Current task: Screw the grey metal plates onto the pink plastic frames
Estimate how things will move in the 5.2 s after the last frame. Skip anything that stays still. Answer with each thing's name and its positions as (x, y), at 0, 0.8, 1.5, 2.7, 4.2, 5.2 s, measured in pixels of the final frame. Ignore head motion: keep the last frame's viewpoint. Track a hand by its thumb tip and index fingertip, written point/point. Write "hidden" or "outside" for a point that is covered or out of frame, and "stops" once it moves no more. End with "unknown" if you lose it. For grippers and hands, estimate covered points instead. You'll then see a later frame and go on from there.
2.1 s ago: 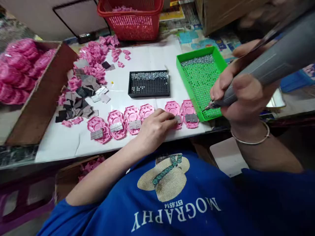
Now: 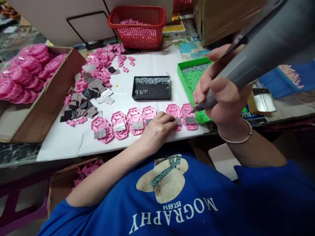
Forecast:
grey electric screwdriver: (261, 58) (285, 58) (250, 79) (229, 83) (285, 57) (220, 82)
left hand: (173, 125)/(178, 125) (173, 125)/(179, 124) (173, 124)/(177, 116) (171, 124)/(176, 113) (173, 124)/(178, 118) (172, 124)/(175, 113)
right hand: (207, 80)/(213, 56) (227, 83)/(236, 69) (240, 71)/(239, 51) (201, 92)/(202, 68) (226, 87)/(228, 73) (188, 103)/(190, 80)

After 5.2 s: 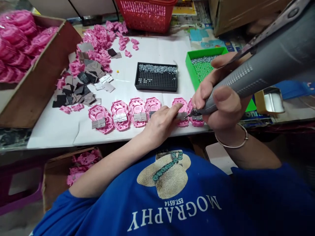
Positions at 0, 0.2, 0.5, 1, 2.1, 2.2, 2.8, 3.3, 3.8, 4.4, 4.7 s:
grey electric screwdriver: (261, 69) (250, 69) (251, 70) hidden outside outside (241, 61) (241, 68) (249, 63) outside outside
left hand: (177, 118)/(182, 106) (176, 118)/(182, 106) (177, 118)/(182, 107) (177, 118)/(183, 106) (178, 119)/(183, 105) (178, 119)/(183, 100) (176, 120)/(176, 88) (176, 120)/(176, 89) (179, 117)/(181, 95) (177, 120)/(182, 90) (178, 120)/(183, 90)
right hand: (211, 93)/(215, 66) (208, 93)/(213, 67) (201, 100)/(205, 73) (258, 74)/(262, 43) (267, 69)/(279, 47) (299, 50)/(314, 20) (195, 88)/(198, 60) (194, 99)/(197, 71) (182, 104)/(182, 90) (267, 79)/(284, 55) (265, 83)/(275, 63)

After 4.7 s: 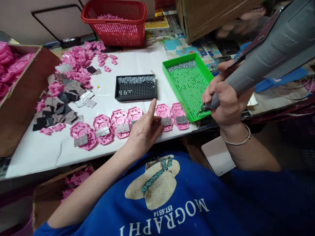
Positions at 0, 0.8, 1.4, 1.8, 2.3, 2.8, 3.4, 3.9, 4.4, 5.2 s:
grey electric screwdriver: (263, 58) (215, 77) (171, 65) (171, 67) (173, 69) (205, 56) (237, 72) (225, 76) (227, 73) (220, 77)
pink frame with grey plate: (164, 117) (164, 117) (164, 117) (164, 117) (164, 117) (164, 117) (176, 115) stops
pink frame with dark grey plate: (135, 118) (135, 118) (135, 118) (135, 118) (135, 118) (135, 118) (135, 118) (139, 121) (158, 122) (158, 121)
left hand: (160, 126)/(157, 98) (160, 125)/(152, 97) (160, 125)/(152, 97) (160, 125)/(155, 100) (160, 125)/(156, 100) (159, 125)/(148, 96) (167, 123)/(171, 102) (139, 127)/(140, 114) (162, 130)/(162, 120) (159, 130)/(162, 126)
right hand: (216, 86)/(221, 68) (197, 76)/(203, 43) (144, 100)/(145, 80) (143, 101)/(146, 82) (144, 103)/(146, 84) (169, 77)/(173, 51) (226, 66)/(228, 41) (217, 70)/(219, 46) (221, 71)/(231, 39) (214, 71)/(222, 43)

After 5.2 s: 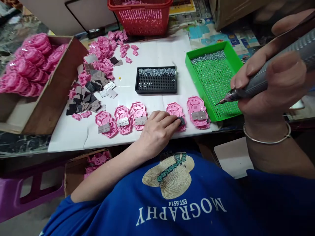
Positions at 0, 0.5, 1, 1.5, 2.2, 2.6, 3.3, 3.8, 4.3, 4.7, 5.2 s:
grey electric screwdriver: (278, 69) outside outside outside (279, 65) (245, 73) (238, 70) (245, 68) hidden outside outside
right hand: (274, 60)/(295, 20) (274, 57)/(300, 23) (262, 73)/(272, 50) (256, 77)/(268, 56) (249, 74)/(260, 33) (214, 85)/(215, 58) (194, 99)/(196, 78) (186, 104)/(192, 84) (303, 48)/outside (263, 78)/(289, 49) (262, 80)/(277, 56)

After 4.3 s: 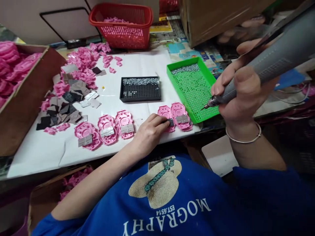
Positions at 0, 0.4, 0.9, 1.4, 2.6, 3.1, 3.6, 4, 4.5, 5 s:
grey electric screwdriver: (271, 62) (272, 62) (265, 68) (229, 88) (210, 88) (269, 72) (263, 73) (265, 68) (264, 64) (269, 70)
right hand: (236, 69)/(242, 49) (222, 87)/(233, 67) (221, 89)/(228, 71) (218, 80)/(225, 57) (192, 91)/(196, 68) (227, 89)/(233, 70) (224, 87)/(229, 72) (222, 89)/(228, 70) (223, 85)/(228, 68) (223, 90)/(230, 76)

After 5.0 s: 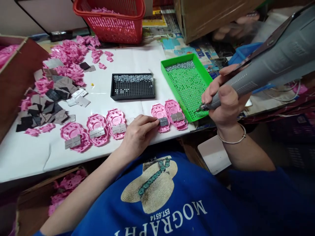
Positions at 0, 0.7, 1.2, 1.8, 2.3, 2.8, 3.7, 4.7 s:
grey electric screwdriver: (263, 67) (267, 56) (236, 81) (185, 85) (192, 78) (267, 52) (267, 43) (171, 81)
left hand: (158, 127)/(163, 124) (159, 127)/(163, 123) (159, 127)/(162, 124) (159, 127)/(161, 124) (159, 127)/(162, 125) (157, 127)/(162, 124) (159, 128)/(162, 124) (156, 127)/(145, 97)
right hand: (217, 88)/(224, 74) (216, 86)/(222, 65) (233, 72)/(225, 44) (160, 104)/(162, 81) (158, 110)/(161, 95) (224, 71)/(228, 52) (202, 87)/(208, 66) (147, 102)/(147, 79)

